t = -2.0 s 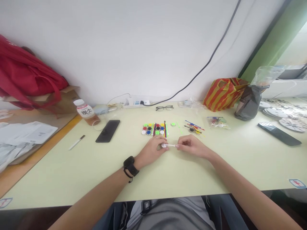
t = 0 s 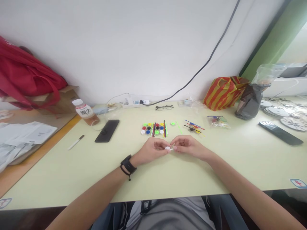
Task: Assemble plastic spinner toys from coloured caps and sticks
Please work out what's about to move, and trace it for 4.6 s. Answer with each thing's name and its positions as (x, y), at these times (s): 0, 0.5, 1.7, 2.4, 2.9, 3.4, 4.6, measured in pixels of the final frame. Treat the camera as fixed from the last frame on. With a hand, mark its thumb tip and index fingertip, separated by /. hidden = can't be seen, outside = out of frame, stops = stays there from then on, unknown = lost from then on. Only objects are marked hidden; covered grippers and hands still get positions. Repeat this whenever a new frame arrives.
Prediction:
white cap-and-stick spinner: (168, 149) (170, 146) (172, 147) (169, 142) (161, 143) (163, 144) (168, 141)
left hand: (172, 152)/(172, 149) (172, 150)/(174, 147) (168, 149)/(175, 153) (168, 141)/(169, 141) (166, 137)/(161, 147) (165, 134)/(164, 145) (168, 141)/(167, 139)
right hand: (174, 149)/(171, 147) (175, 145)/(173, 144) (174, 143)/(173, 147) (176, 142)/(171, 131) (175, 143)/(170, 136) (175, 143)/(170, 133) (176, 143)/(170, 131)

